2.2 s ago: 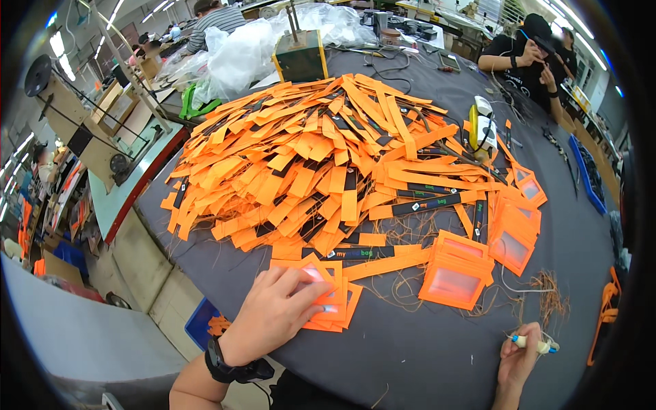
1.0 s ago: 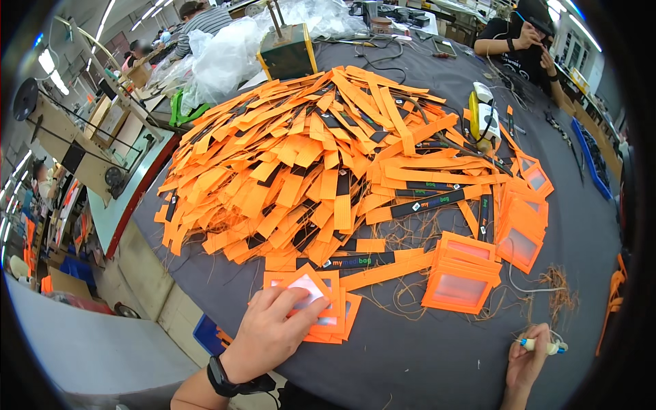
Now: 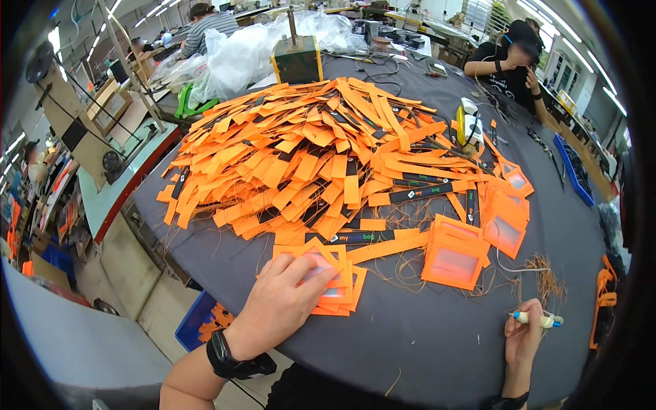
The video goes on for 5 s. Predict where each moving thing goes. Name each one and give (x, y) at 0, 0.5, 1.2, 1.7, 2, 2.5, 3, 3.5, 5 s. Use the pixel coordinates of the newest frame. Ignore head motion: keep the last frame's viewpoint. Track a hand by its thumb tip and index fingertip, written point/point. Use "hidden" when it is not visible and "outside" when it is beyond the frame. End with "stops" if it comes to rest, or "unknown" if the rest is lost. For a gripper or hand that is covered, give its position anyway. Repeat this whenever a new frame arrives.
blue heat pen wrapped in tape: (536, 320) (536, 318) (535, 313) (533, 315) (535, 313) (536, 314) (527, 337) (528, 321) (527, 303)
orange card holder with clear window: (453, 264) (453, 264) (453, 264) (453, 264) (453, 264) (457, 256) (489, 317) (490, 286) (468, 286)
left hand: (315, 291)/(332, 274) (319, 381)/(318, 374) unknown
right hand: (537, 303)/(527, 313) (536, 299)/(526, 309) (534, 295)/(524, 304) (530, 297)/(521, 305) (532, 297)/(523, 304) (533, 297)/(522, 304) (510, 327)/(522, 311) (518, 305)/(527, 286) (520, 297)/(509, 298)

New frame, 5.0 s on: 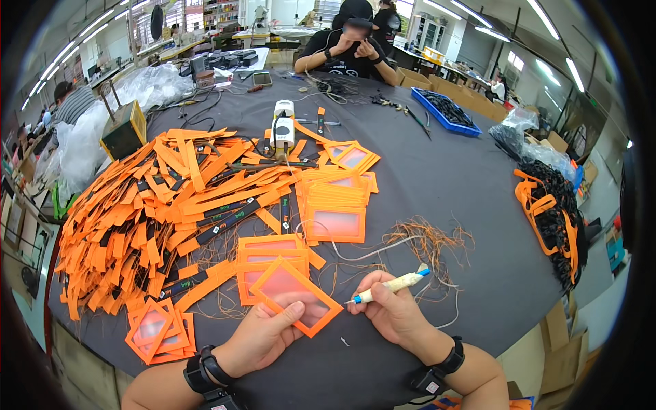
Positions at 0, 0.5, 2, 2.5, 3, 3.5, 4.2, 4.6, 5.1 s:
blue heat pen wrapped in tape: (392, 286) (392, 286) (398, 283) (397, 283) (408, 282) (386, 314) (379, 314) stops
orange card holder with clear window: (296, 297) (297, 297) (313, 325) (313, 326) (318, 328) (321, 333) stops
left hand: (298, 304)/(317, 302) (298, 305)/(318, 301) (317, 330)/(327, 309) (317, 330)/(326, 309) (322, 335)/(331, 313) (324, 340)/(333, 315) stops
right hand: (375, 285)/(364, 289) (379, 280)/(367, 287) (379, 280)/(369, 279) (378, 280)/(369, 280) (390, 278)/(380, 280) (356, 319)/(356, 305) stops

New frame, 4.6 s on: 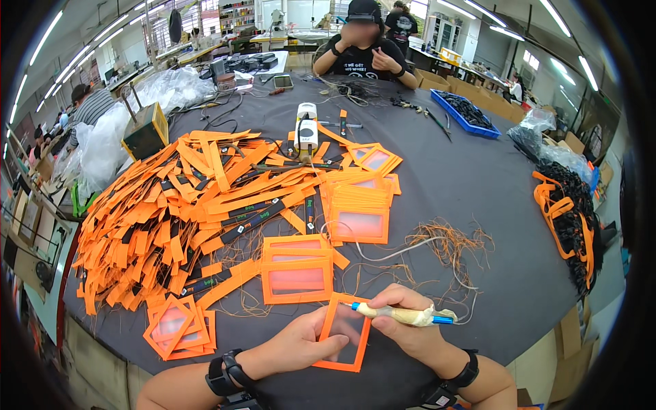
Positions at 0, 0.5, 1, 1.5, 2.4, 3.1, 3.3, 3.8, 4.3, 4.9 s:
blue heat pen wrapped in tape: (402, 314) (402, 313) (401, 320) (399, 322) (435, 287) (445, 280) (442, 282) (402, 319) (392, 330) (391, 331)
orange card holder with clear window: (343, 332) (344, 332) (344, 331) (343, 331) (308, 334) (302, 341) (302, 341) (310, 337) stops
left hand: (346, 340)/(356, 316) (346, 340)/(358, 315) (346, 340)/(356, 318) (346, 339)/(356, 316) (312, 362)/(315, 331) (335, 335)/(336, 326) (334, 331)/(332, 325) (328, 339)/(324, 333) stops
right hand: (372, 321)/(371, 305) (376, 320)/(375, 305) (370, 328)/(370, 312) (368, 331)/(367, 313) (415, 282)/(409, 274) (426, 264)/(420, 277) (420, 269)/(415, 281) (363, 325)/(367, 327) (355, 336)/(360, 333) (354, 337)/(360, 333)

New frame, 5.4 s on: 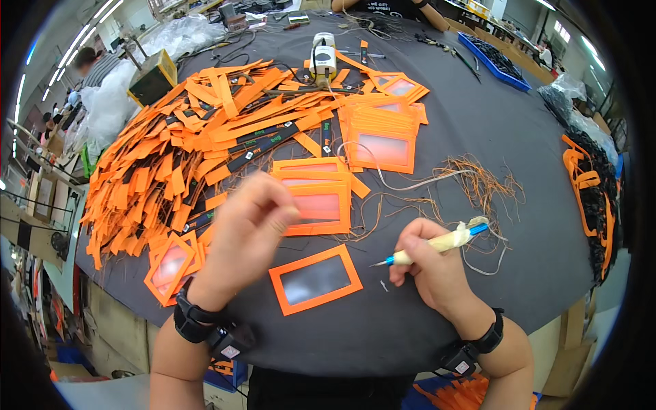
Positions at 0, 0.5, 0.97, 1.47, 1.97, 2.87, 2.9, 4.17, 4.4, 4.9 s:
blue heat pen wrapped in tape: (437, 245) (459, 225) (464, 229) (471, 219) (479, 218) (443, 252) (446, 249) (447, 263) stops
orange card holder with clear window: (316, 280) (321, 280) (192, 265) (173, 267) stops
orange card holder with clear window: (313, 207) (313, 207) (313, 207) (313, 207) (302, 167) (362, 270) (360, 270) (360, 278) stops
left hand: (291, 223)/(288, 216) (309, 311)/(309, 265) (181, 294)/(181, 264) (288, 238)/(293, 188) (274, 190)/(273, 174) (361, 273)/(372, 249) (361, 273)/(373, 247) (359, 279)/(378, 244) stops
right hand: (402, 239)/(402, 246) (445, 206)/(438, 221) (449, 207)/(442, 222) (457, 198)/(449, 212) (463, 195)/(451, 209) (408, 246)/(408, 221) (414, 239)/(414, 215) (408, 250)/(417, 242) (407, 253)/(414, 246) (405, 255)/(412, 246)

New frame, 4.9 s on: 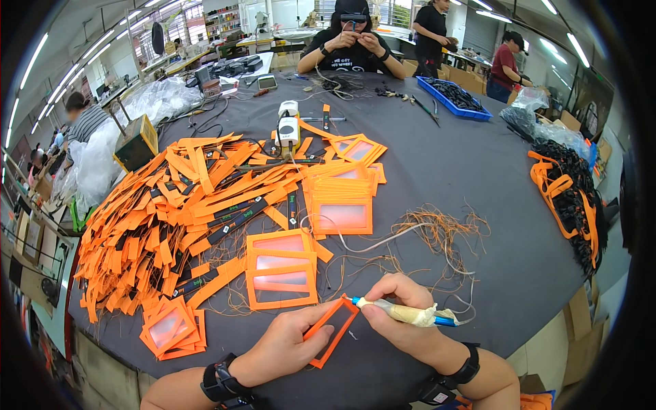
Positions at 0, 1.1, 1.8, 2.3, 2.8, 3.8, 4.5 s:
blue heat pen wrapped in tape: (404, 313) (405, 310) (414, 304) (424, 288) (398, 299) (391, 302) (393, 303)
orange card holder with clear window: (330, 331) (332, 331) (334, 329) (320, 304) (310, 291) stops
left hand: (330, 330)/(343, 299) (334, 331)/(342, 305) (335, 327)/(343, 304) (313, 299)/(324, 286) (308, 293)/(315, 277) stops
right hand: (364, 309)/(370, 300) (368, 306)/(375, 296) (377, 298)/(384, 288) (394, 278)/(395, 276) (362, 300)/(357, 297) (354, 307)/(356, 305) (356, 308)/(357, 308)

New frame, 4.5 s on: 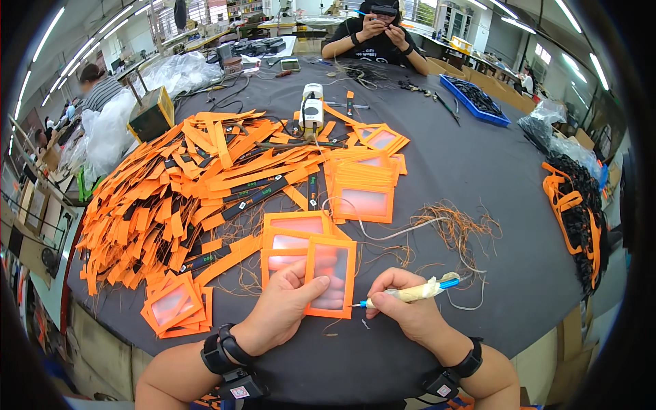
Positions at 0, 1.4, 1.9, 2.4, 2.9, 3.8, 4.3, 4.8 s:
blue heat pen wrapped in tape: (409, 294) (408, 294) (410, 293) (408, 310) (378, 317) (381, 317) (432, 280) (418, 284)
orange card holder with clear window: (329, 277) (330, 277) (329, 276) (320, 267) (318, 268) (315, 264) (314, 261) (346, 304)
left hand: (327, 277)/(335, 265) (328, 277)/(336, 261) (328, 277)/(336, 262) (320, 269)/(328, 252) (322, 269)/(330, 248) unknown
right hand: (372, 296)/(372, 296) (373, 296)/(374, 294) (376, 294)/(376, 293) (367, 313)/(373, 302) (347, 328)/(347, 310) (348, 328)/(348, 309) (406, 270)/(398, 258) (382, 290)/(394, 264)

